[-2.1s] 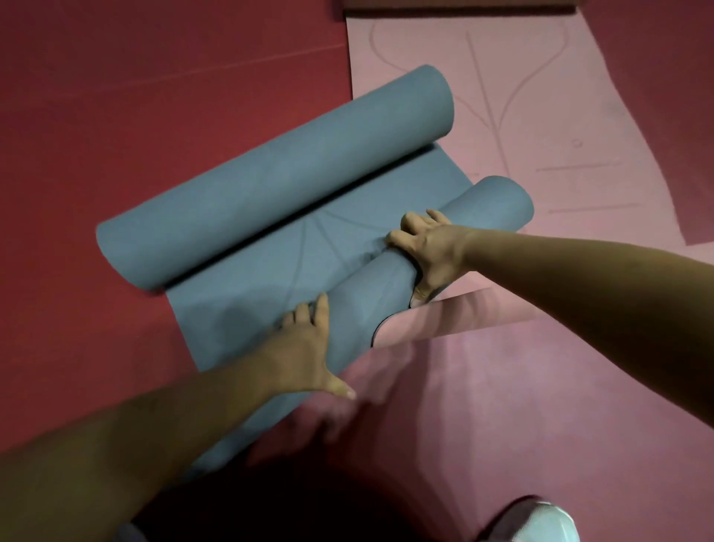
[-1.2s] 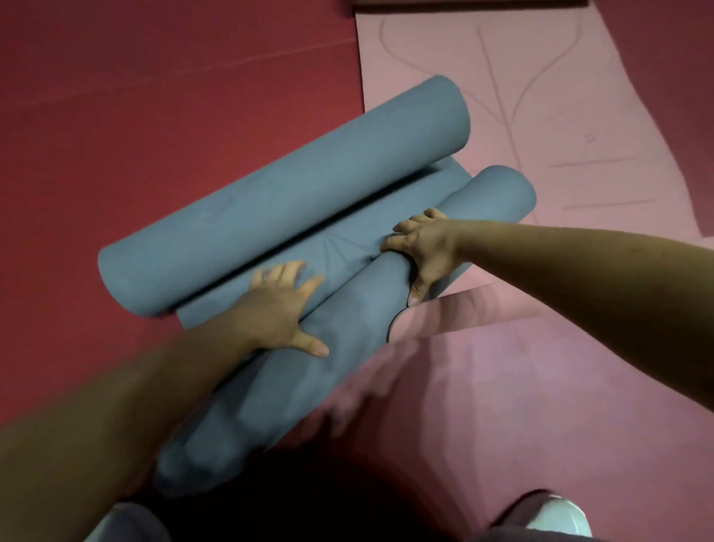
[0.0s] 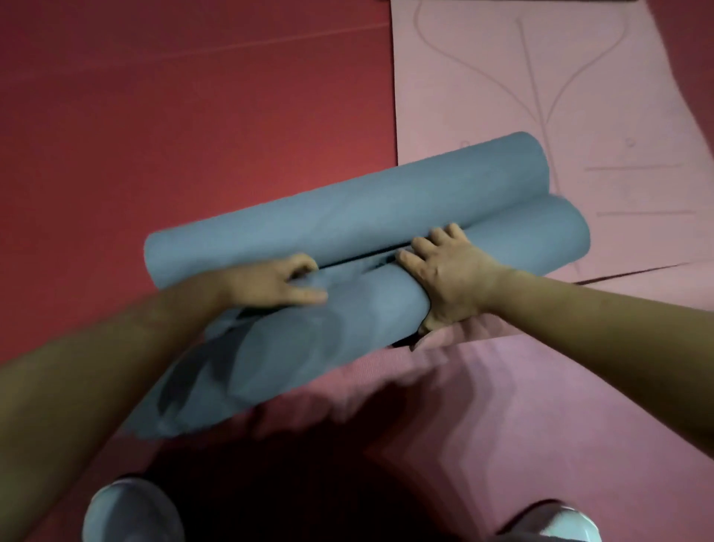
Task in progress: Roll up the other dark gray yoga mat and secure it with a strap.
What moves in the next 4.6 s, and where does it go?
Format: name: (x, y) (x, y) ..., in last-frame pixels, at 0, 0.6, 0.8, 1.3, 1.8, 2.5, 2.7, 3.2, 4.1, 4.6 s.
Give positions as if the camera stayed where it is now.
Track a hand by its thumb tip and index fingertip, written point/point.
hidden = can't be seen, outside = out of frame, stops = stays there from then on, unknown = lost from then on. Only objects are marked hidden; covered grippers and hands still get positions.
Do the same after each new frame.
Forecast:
dark gray yoga mat: (357, 279) (362, 259) (361, 242) (365, 240) (364, 281) (359, 250) (356, 248) (356, 246) (339, 247) (334, 252)
left hand: (331, 303)/(316, 277) (323, 352)/(321, 271) (320, 330)/(325, 244) (321, 319)/(321, 237) (323, 364)/(344, 296) (338, 340)/(314, 250) (328, 315)/(321, 256) (329, 319)/(321, 232) (313, 303)/(303, 216) (304, 255)/(286, 194)
right hand: (419, 335)/(405, 259) (404, 305)/(403, 243) (397, 277)/(409, 207) (401, 289)/(387, 217) (426, 331)/(395, 262) (395, 231)/(403, 220) (393, 260)/(399, 206) (410, 283)/(388, 215) (354, 233)/(375, 204) (362, 257)/(361, 189)

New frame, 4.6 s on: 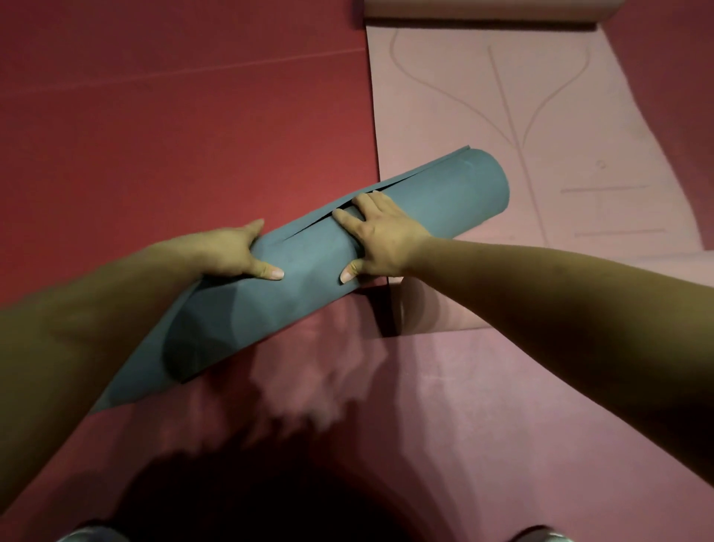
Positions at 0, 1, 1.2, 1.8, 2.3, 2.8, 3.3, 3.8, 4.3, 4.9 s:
dark gray yoga mat: (312, 274) (312, 284) (314, 288) (239, 159) hidden hidden hidden hidden hidden hidden
left hand: (280, 279)/(262, 216) (308, 315)/(291, 264) (314, 321)/(287, 241) (186, 13)/(215, 97) unknown
right hand: (340, 279)/(339, 210) (369, 201)/(415, 224) (376, 220)/(415, 239) outside/(367, 5) unknown

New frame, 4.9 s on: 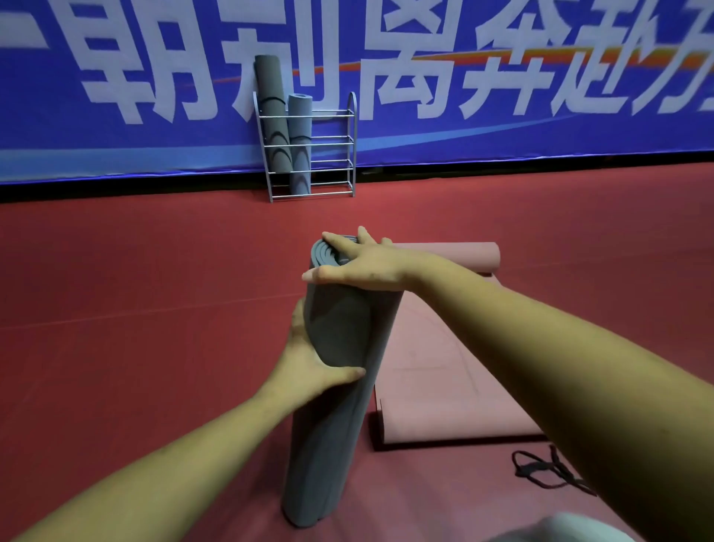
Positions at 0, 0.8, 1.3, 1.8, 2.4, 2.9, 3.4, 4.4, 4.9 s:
dark gray yoga mat: (335, 386) (439, 369) (496, 366) (522, 357) (517, 361) (426, 361) (382, 362) (367, 363) (377, 367)
black elastic strap: (550, 467) (550, 467) (550, 467) (557, 462) (556, 451) (544, 321) (445, 262) (422, 288) (436, 278)
left hand: (366, 373)/(314, 293) (486, 358)/(437, 276) (537, 360)/(501, 290) (559, 379)/(527, 311) (550, 383)/(516, 307) (466, 344)/(420, 275) (425, 335)/(371, 272) (395, 316)/(343, 244) (410, 324)/(360, 248)
right hand: (308, 277)/(324, 231) (476, 266)/(466, 236) (601, 252)/(577, 261) (523, 465)/(530, 462) (542, 428)/(557, 441) (518, 277)/(531, 290) (408, 268)/(429, 258) (406, 246)/(396, 250) (416, 254)/(401, 250)

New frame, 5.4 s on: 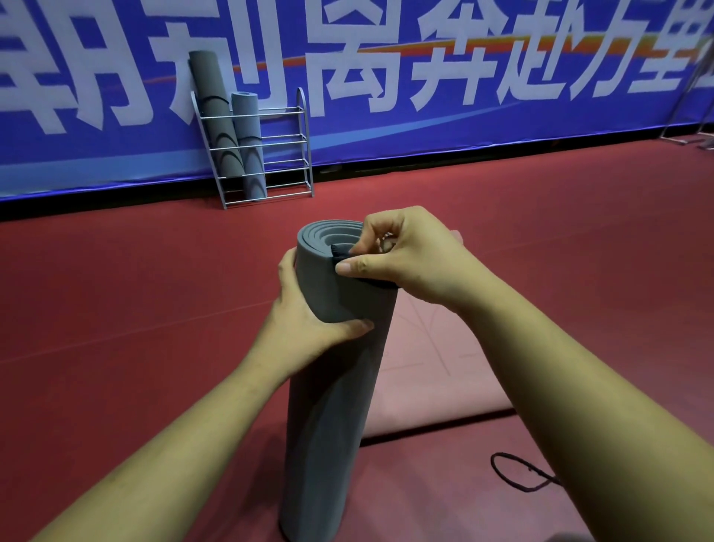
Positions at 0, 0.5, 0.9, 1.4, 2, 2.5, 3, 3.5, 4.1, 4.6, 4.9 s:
dark gray yoga mat: (335, 380) (334, 386) (335, 384) (340, 391) (341, 411) (362, 402) (328, 385) (303, 389) (286, 386) (297, 385) (303, 383)
black elastic strap: (363, 276) (358, 281) (381, 290) (381, 325) (383, 376) (405, 373) (335, 339) (311, 323) (261, 292) (287, 298) (285, 303)
left hand: (368, 326)/(305, 246) (390, 299)/(335, 237) (378, 290)/(320, 239) (374, 323)/(328, 246) (366, 377)/(328, 269) (393, 369)/(375, 300) (319, 336)/(301, 284) (293, 314)/(266, 265) (279, 307)/(246, 256) (248, 249)/(251, 263) (230, 244)/(230, 270)
right hand: (340, 265)/(362, 265) (334, 267)/(361, 269) (343, 257)/(351, 269) (330, 241)/(337, 238) (321, 255)/(311, 261) (323, 261)/(337, 261) (369, 303)/(350, 292) (356, 302)/(356, 297) (286, 301)/(297, 268) (313, 306)/(315, 277) (329, 302)/(331, 275)

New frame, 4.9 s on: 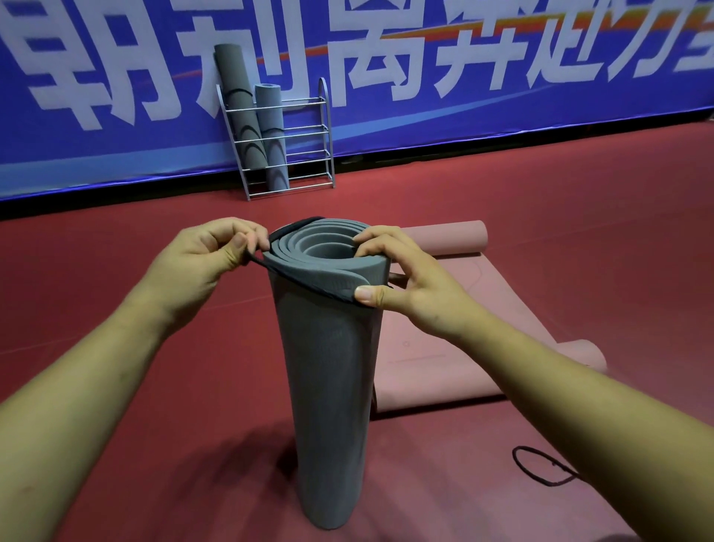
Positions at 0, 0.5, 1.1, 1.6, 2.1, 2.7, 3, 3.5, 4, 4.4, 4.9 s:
dark gray yoga mat: (329, 369) (336, 370) (328, 366) (320, 365) (315, 362) (310, 362) (312, 341) (288, 285) outside outside outside
black elastic strap: (312, 291) (325, 308) (331, 314) (323, 315) (316, 363) (310, 362) (314, 343) (290, 293) outside outside outside
left hand: (261, 233)/(261, 259) (260, 301)/(268, 309) (283, 311)/(277, 322) (290, 324)/(269, 329) (281, 382)/(263, 370) (290, 354)/(275, 318) (295, 335)/(290, 311) (278, 282)/(275, 278) outside outside outside
right hand: (355, 291)/(356, 265) (367, 285)/(368, 260) (379, 292)/(369, 279) (372, 277)/(367, 292) (372, 354)/(376, 362) (340, 363)/(337, 319) (326, 345)/(331, 308) (301, 280)/(302, 263) outside outside outside

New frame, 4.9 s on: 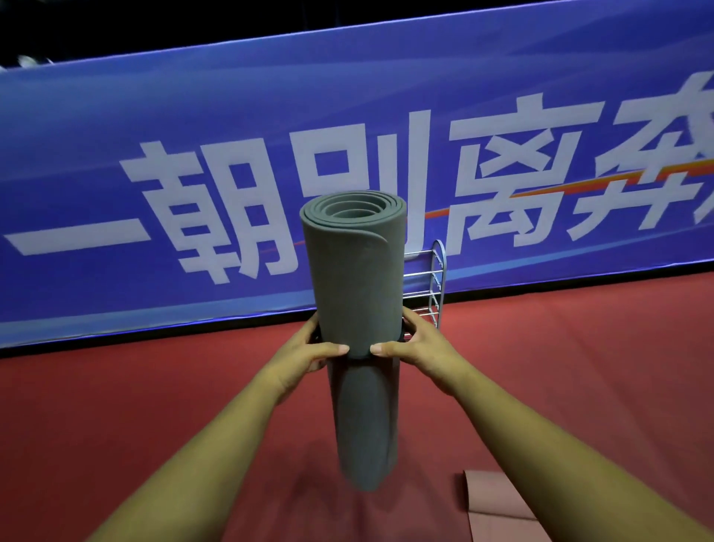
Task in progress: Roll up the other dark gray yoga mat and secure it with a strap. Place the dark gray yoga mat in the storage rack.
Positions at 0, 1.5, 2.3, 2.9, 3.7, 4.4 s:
dark gray yoga mat: (359, 341) (417, 222) (409, 265) (404, 285) (404, 276) (418, 286)
black elastic strap: (359, 359) (415, 233) hidden hidden hidden (414, 277)
left hand: (349, 353)/(340, 309) (413, 196)/(411, 191) (406, 219)/(398, 219) (400, 239)/(394, 237) (401, 222)/(388, 223) (409, 168)/(405, 171)
right hand: (374, 354)/(377, 313) (424, 197)/(427, 184) (406, 230)/(412, 224) (400, 242)/(405, 236) (406, 224)/(411, 217) (424, 176)/(430, 176)

